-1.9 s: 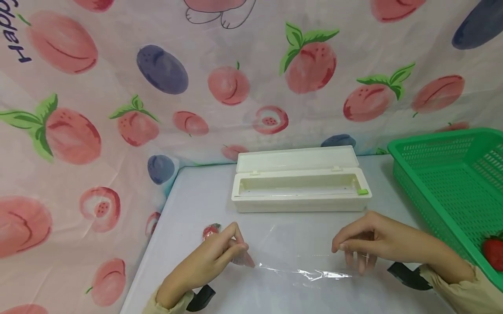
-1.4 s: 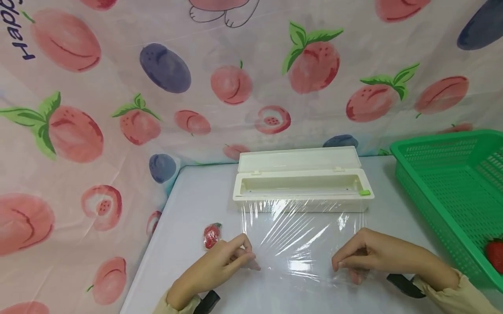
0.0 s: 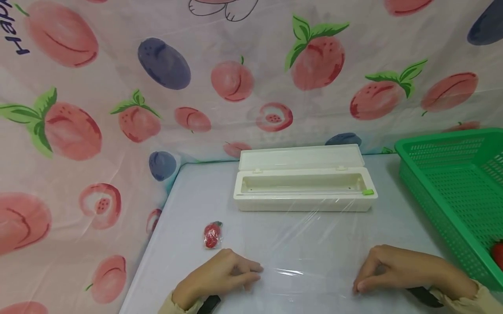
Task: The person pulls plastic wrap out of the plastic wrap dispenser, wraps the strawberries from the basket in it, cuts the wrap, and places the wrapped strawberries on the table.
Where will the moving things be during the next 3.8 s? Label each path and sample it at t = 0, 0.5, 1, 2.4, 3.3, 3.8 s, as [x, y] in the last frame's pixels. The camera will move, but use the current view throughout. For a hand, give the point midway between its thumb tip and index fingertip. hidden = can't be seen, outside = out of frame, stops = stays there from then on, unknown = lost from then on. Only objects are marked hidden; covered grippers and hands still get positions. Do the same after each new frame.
left hand: [255, 284] [262, 280] stops
right hand: [360, 289] [369, 296] [369, 299] [367, 264] [410, 224] [429, 213]

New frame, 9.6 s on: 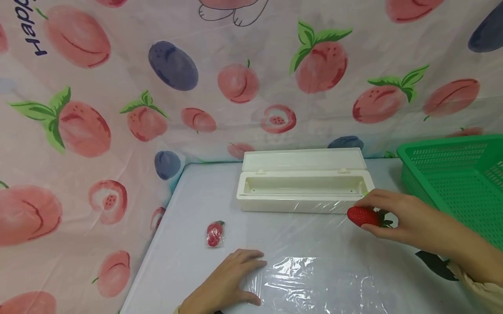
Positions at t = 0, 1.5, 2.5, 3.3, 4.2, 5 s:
red strawberry with green leaves: [365, 216] [307, 266] [299, 277] stops
right hand: [360, 221] [301, 270] [294, 279] [312, 277] [349, 296] [358, 309]

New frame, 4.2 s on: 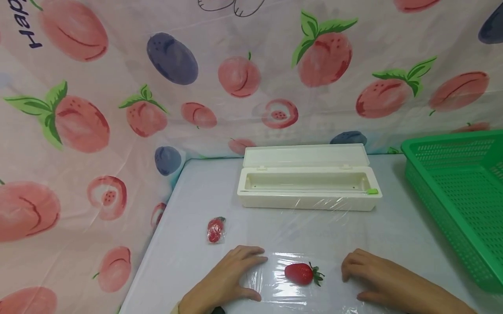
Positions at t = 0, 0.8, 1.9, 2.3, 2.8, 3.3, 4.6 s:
clear plastic wrap sheet: [308, 253] [308, 252] [307, 250] [307, 248] [306, 244] stops
red strawberry with green leaves: [300, 274] [300, 274] [300, 274] [300, 274] [299, 267] [298, 264] [297, 256]
left hand: [268, 277] [256, 296] [252, 288] [251, 275] [250, 265] [250, 258] [252, 245]
right hand: [351, 293] [359, 306] [370, 313] [362, 296] [365, 279] [365, 258] [353, 246]

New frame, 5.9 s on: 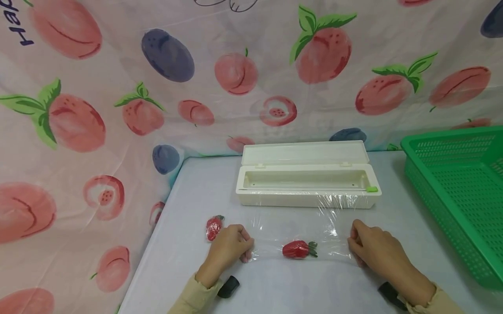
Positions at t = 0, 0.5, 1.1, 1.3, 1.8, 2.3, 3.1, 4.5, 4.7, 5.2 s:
clear plastic wrap sheet: [305, 235] [305, 232] [305, 231] [305, 232] [305, 232] [305, 231] [306, 227] [310, 222] stops
red strawberry with green leaves: [296, 249] [294, 245] [294, 245] [294, 244] [294, 245] [294, 244] [294, 237] [293, 225] stops
left hand: [252, 243] [252, 242] [255, 241] [255, 241] [265, 244] [260, 248] [257, 239] [258, 223] stops
right hand: [352, 241] [354, 241] [350, 246] [349, 247] [344, 256] [349, 252] [353, 242] [348, 228] stops

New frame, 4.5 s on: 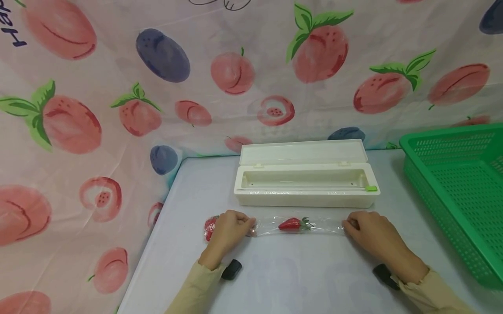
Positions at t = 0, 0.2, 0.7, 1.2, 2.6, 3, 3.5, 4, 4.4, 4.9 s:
left hand: [256, 224] [256, 224] [256, 223] [252, 217] [251, 220] [251, 221] [248, 214] [261, 209] [277, 206] [302, 206]
right hand: [347, 228] [347, 227] [349, 229] [355, 226] [352, 227] [355, 228] [364, 213] [371, 194] [365, 187] [362, 186]

